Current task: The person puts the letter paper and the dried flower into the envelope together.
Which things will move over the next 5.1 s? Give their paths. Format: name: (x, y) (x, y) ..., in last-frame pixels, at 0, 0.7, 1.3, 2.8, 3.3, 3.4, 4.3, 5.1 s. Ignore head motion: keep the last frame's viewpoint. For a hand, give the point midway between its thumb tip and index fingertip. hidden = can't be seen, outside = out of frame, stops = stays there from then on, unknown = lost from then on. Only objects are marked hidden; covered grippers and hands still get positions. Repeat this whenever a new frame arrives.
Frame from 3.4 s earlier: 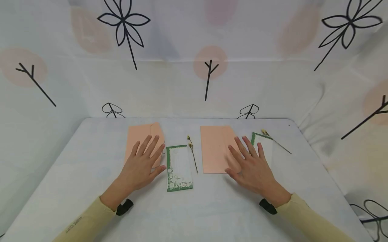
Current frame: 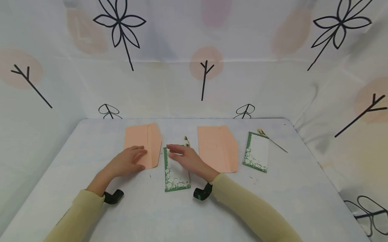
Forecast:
left hand: (150, 160) (150, 159) (150, 159) (150, 151) (152, 150) stops
right hand: (173, 150) (159, 146) (155, 148) unknown

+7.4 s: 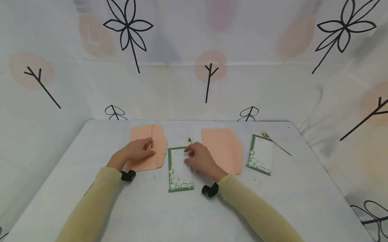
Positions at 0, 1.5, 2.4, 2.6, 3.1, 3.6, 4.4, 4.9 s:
green-bordered letter paper: (180, 169) (181, 168) (180, 169) (180, 169) (182, 170) (183, 166) (178, 150) (173, 145)
right hand: (190, 157) (186, 163) (188, 161) (190, 161) (194, 163) (194, 161) (191, 145) (185, 140)

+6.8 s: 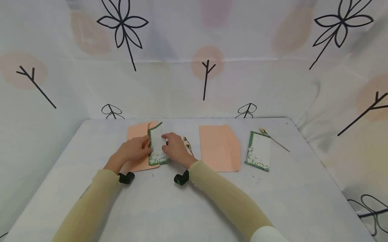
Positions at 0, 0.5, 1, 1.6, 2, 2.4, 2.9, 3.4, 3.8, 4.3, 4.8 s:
left hand: (153, 149) (154, 150) (158, 150) (158, 150) (158, 150) (159, 151) (159, 151) (159, 153) stops
right hand: (167, 141) (167, 141) (164, 142) (167, 142) (164, 144) (162, 144) (160, 145) (161, 146) (162, 147) (168, 144) (177, 141)

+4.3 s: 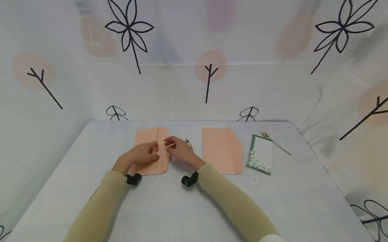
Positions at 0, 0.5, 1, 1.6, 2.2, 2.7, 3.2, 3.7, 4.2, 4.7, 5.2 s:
dried flower sprig: (194, 155) (194, 155) (194, 155) (194, 155) (193, 155) (190, 157) (190, 156) (190, 153) (192, 151) (193, 148) (192, 147)
right hand: (170, 145) (179, 142) (191, 143) (202, 148) (198, 156) (197, 156) (197, 156) (198, 156) (199, 154) (200, 151) (197, 150)

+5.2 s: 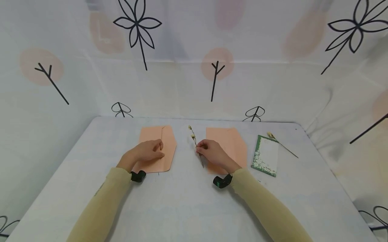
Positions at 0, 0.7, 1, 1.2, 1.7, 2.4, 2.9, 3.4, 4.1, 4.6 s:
dried flower sprig: (196, 146) (191, 143) (185, 144) (183, 144) (178, 144) (171, 144) (165, 145) (163, 146) stops
right hand: (202, 149) (195, 147) (189, 147) (187, 147) (183, 147) (175, 146) (169, 147) (167, 149) stops

